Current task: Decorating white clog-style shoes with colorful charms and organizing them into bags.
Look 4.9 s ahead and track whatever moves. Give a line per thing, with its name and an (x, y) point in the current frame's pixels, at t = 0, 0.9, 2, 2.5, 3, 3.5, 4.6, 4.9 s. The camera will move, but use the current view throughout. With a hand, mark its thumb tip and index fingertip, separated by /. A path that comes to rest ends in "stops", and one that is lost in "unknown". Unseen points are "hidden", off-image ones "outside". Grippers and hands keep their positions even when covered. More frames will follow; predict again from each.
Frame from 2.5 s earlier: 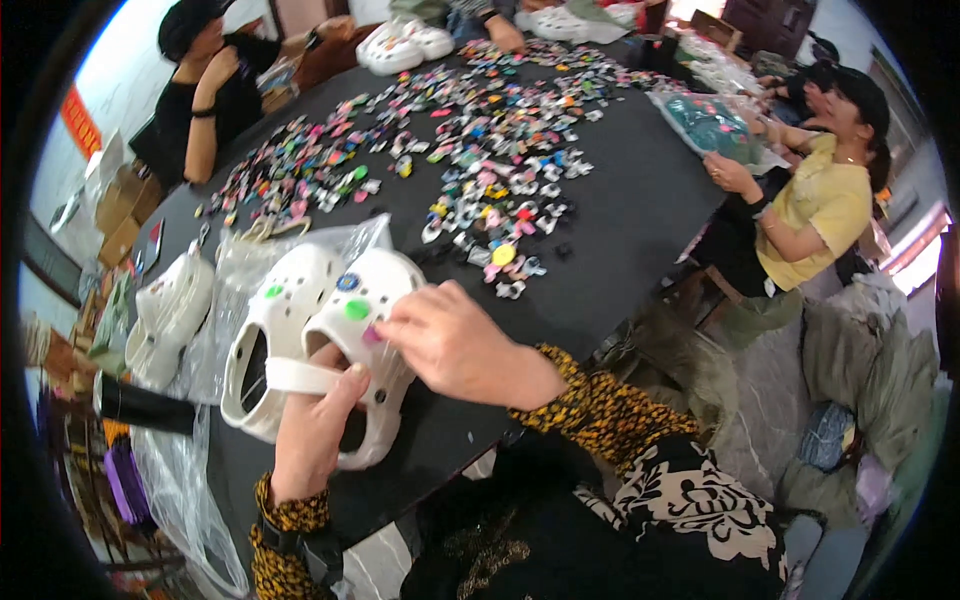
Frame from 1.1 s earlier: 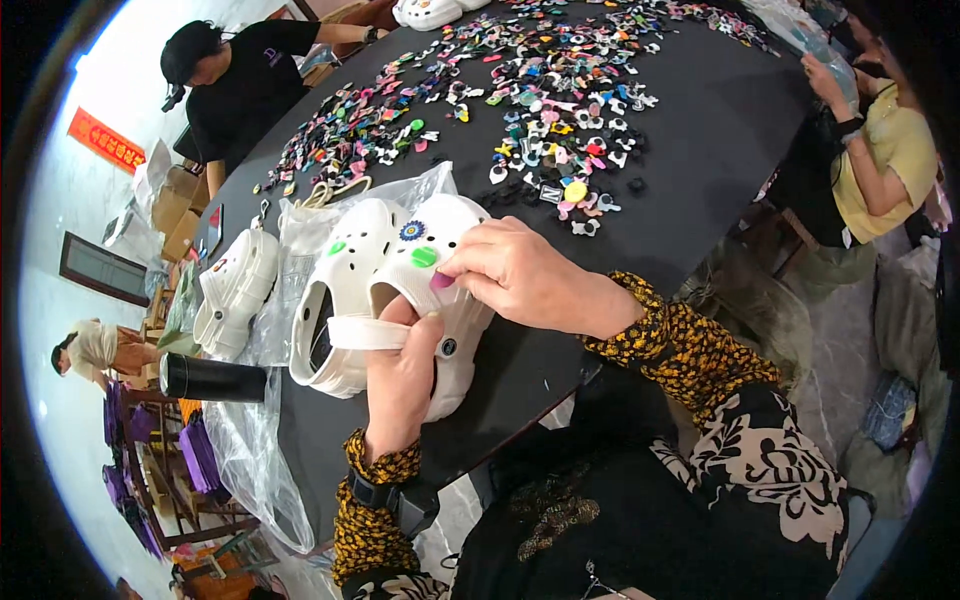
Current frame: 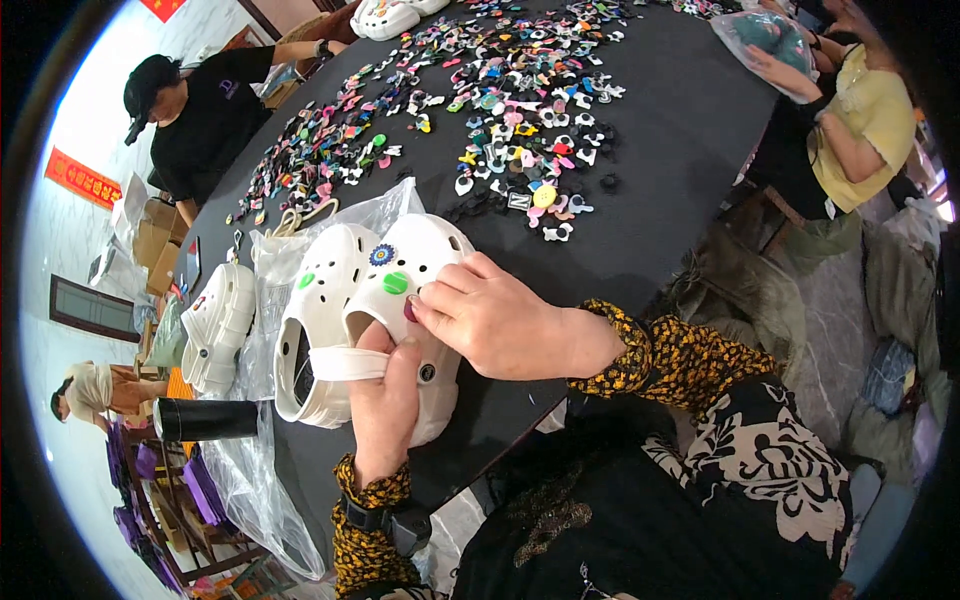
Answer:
white clog: (408, 315) (419, 344) (407, 365) stops
white clog: (318, 318) (318, 318) (326, 309) (310, 256) (321, 249) (330, 260) stops
pink cup charm: (411, 310) (421, 350) (415, 363) stops
red-tipped pale pink charm: hidden (554, 185) (399, 193) (344, 211) (362, 189) (361, 199) (360, 204) (362, 208)
left hand: (409, 345)/(408, 311) (403, 443)/(395, 407) (335, 322)/(322, 341) (347, 282)/(339, 292) (346, 283)/(342, 280) (355, 295)/(353, 281) (372, 303)/(357, 304) (374, 300)/(359, 303)
right hand: (449, 332)/(429, 310) (559, 188)/(563, 183) (406, 186)/(393, 185) (352, 201)/(344, 201) (370, 178)/(364, 176) (373, 186)/(362, 183) (373, 198)/(371, 197) (381, 202)/(367, 202)

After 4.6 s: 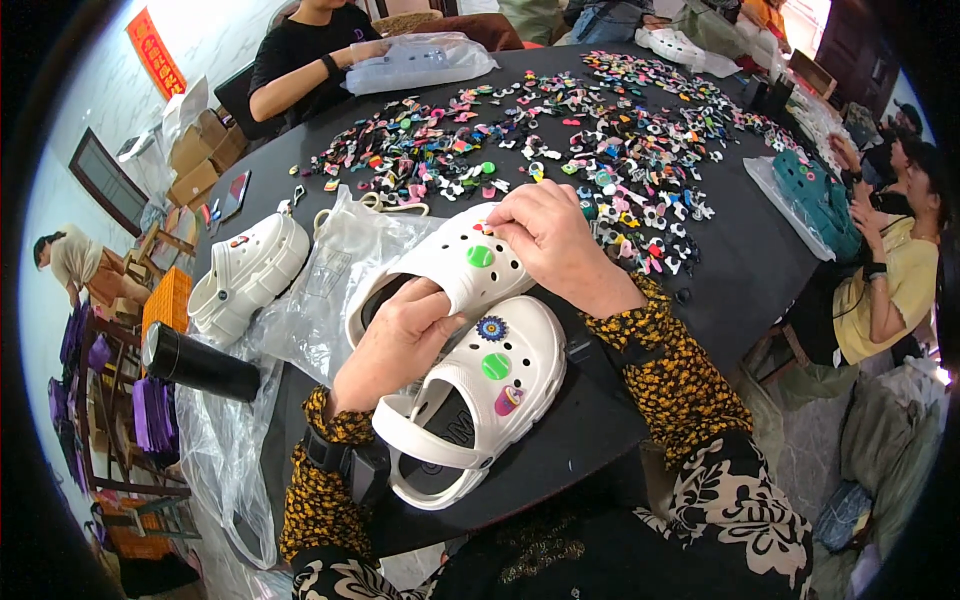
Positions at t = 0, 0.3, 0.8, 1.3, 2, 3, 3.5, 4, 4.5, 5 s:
white clog: (447, 274) (446, 276) (446, 277) (446, 276) (469, 271) (451, 274) (450, 275) (449, 276) (426, 267) (394, 275)
red-tipped pale pink charm: (485, 228) (484, 233) (482, 250) (478, 249) (471, 230) (469, 222) (470, 223) (470, 223) (443, 208) (402, 205)
purple multicolored charm: hidden hidden hidden hidden hidden (662, 231) (658, 237) (638, 235) (523, 237) (424, 224)
left hand: (458, 325)/(441, 320) (462, 323)/(445, 320) (461, 326)/(449, 325) (464, 327)/(448, 329) (439, 309)/(430, 307) (440, 297)/(434, 291) (441, 298)/(429, 295) (443, 298)/(427, 298) (424, 278)/(405, 287) (408, 265)/(401, 275)
right hand: (500, 228)/(498, 226) (505, 236)/(492, 229) (526, 261)/(488, 255) (510, 263)/(485, 253) (533, 219)/(516, 208) (670, 233)/(669, 227) (666, 233)/(658, 232) (650, 235)/(637, 231) (528, 239)/(518, 223) (433, 225)/(425, 211)

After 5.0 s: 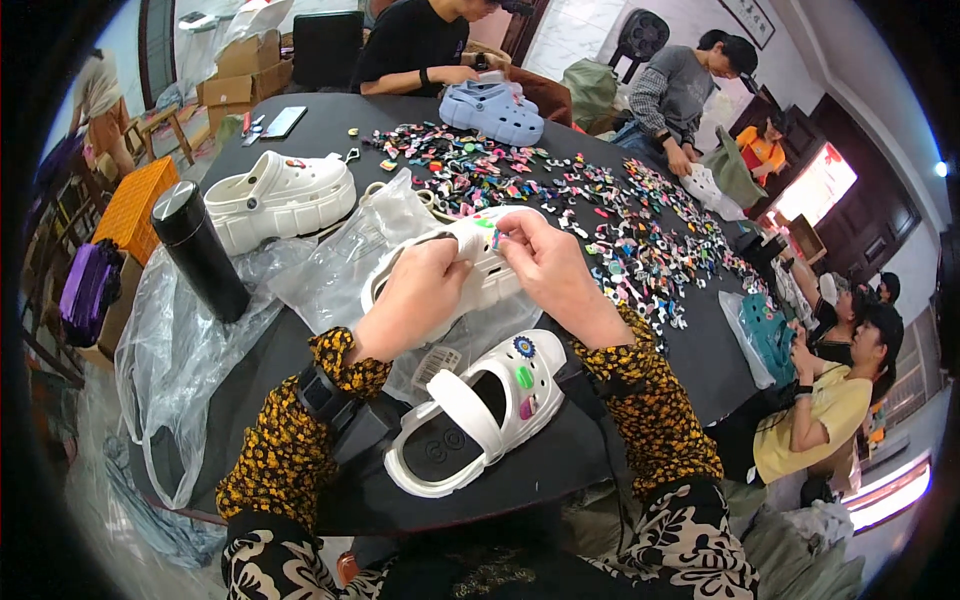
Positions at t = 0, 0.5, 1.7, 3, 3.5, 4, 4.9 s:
white clog: (458, 267) (452, 264) (459, 266) (471, 290) (463, 296) (460, 299) (479, 286)
red-tipped pale pink charm: (483, 214) hidden (470, 205) hidden hidden hidden (506, 212)
left hand: (464, 265)/(450, 271) (460, 254)/(444, 260) (459, 254)/(446, 266) (477, 280)/(460, 286) (478, 271)/(465, 277) (472, 271)/(455, 275) (465, 266)/(435, 269)
right hand: (505, 243)/(501, 229) (505, 244)/(505, 236) (494, 259)/(491, 232) (506, 262)/(507, 256) (507, 255)/(504, 240) (505, 288)/(494, 252) (528, 283)/(517, 246)

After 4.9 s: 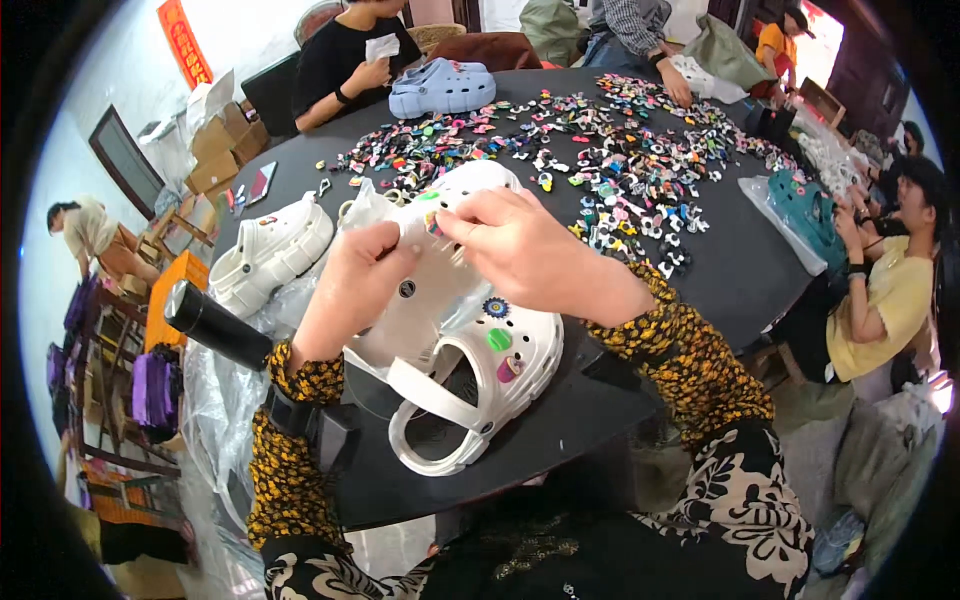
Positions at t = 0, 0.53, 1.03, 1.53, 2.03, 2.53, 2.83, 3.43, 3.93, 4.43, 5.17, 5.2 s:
white clog: (480, 375) (480, 375) (480, 375) (480, 375) (480, 375) (480, 375) (480, 375) (479, 368) (450, 355) (439, 414) (421, 214) (457, 199)
white clog: (429, 267) (430, 270) (447, 280) (447, 280) (447, 280) (432, 277) (420, 301) (417, 307) (380, 295) (372, 338) (428, 55) (465, 49)
pink cup charm: (510, 366) (510, 366) (510, 366) (510, 366) (510, 366) (510, 366) (510, 366) (502, 362) (439, 333) (432, 416) (367, 140) (423, 120)
red-tipped pale pink charm: (435, 184) (429, 215) (445, 231) (445, 231) (445, 231) (425, 234) (409, 259) (421, 268) (376, 257) (370, 292) hidden hidden
purple multicolored charm: (432, 223) (427, 254) (447, 268) (447, 268) (447, 268) (418, 258) (408, 292) (426, 301) (392, 290) (380, 345) hidden hidden
clear plastic shoe bag: (365, 217) (365, 217) (365, 217) (365, 217) (365, 217) (365, 217) (365, 217) (365, 217) (365, 217) (397, 254) (660, 168) (674, 174)
left hand: (410, 253)/(385, 266) (401, 276)/(381, 286) (419, 278)/(418, 250) (434, 281)/(435, 255) (385, 295)/(372, 280) (365, 330)/(360, 322) (367, 376)/(364, 362) (416, 391)/(389, 370) (381, 367)/(368, 347) (366, 421)/(347, 405) (284, 259)/(276, 222) (307, 228)/(304, 191)
right hand: (472, 246)/(444, 216) (526, 279)/(509, 266) (566, 287)/(554, 276) (589, 355)/(576, 342) (574, 360)/(568, 330) (548, 360)/(551, 306) (543, 358)/(547, 305) (542, 352)/(542, 298) (561, 307)/(554, 265) (473, 256)/(464, 253) (744, 198)/(739, 181) (756, 204)/(752, 187)

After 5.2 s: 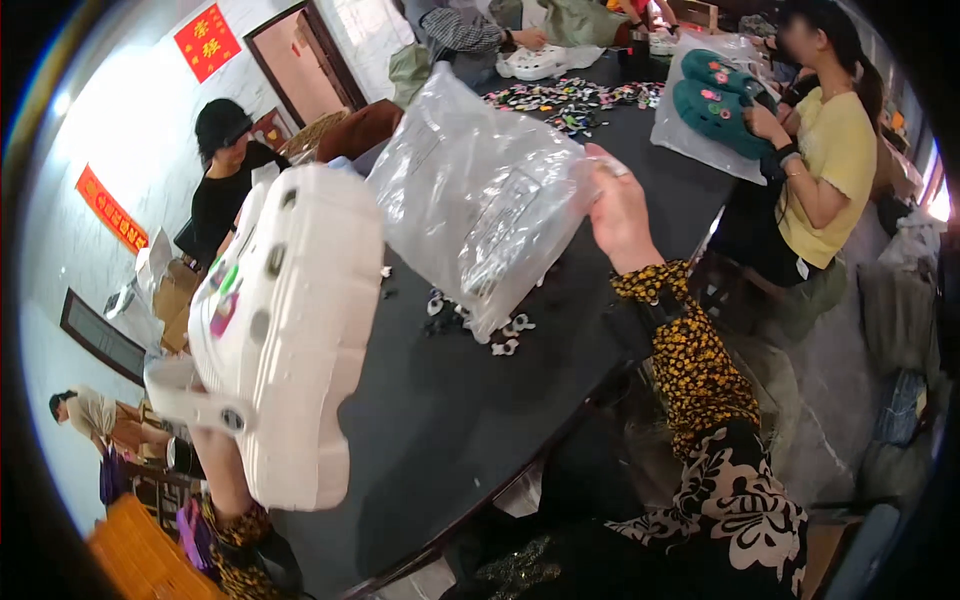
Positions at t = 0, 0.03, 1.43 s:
white clog: (293, 337) (306, 319) (654, 201)
white clog: (247, 217) (265, 202) (608, 178)
pink cup charm: (223, 312) (244, 286) (668, 180)
clear plastic shoe bag: (480, 195) (499, 192) (661, 228)
left hand: (224, 400)/(213, 374) (228, 375)/(220, 348) (586, 250)/(578, 228)
right hand: (593, 169)/(584, 153) (612, 165)/(605, 150) (615, 416)/(609, 413)

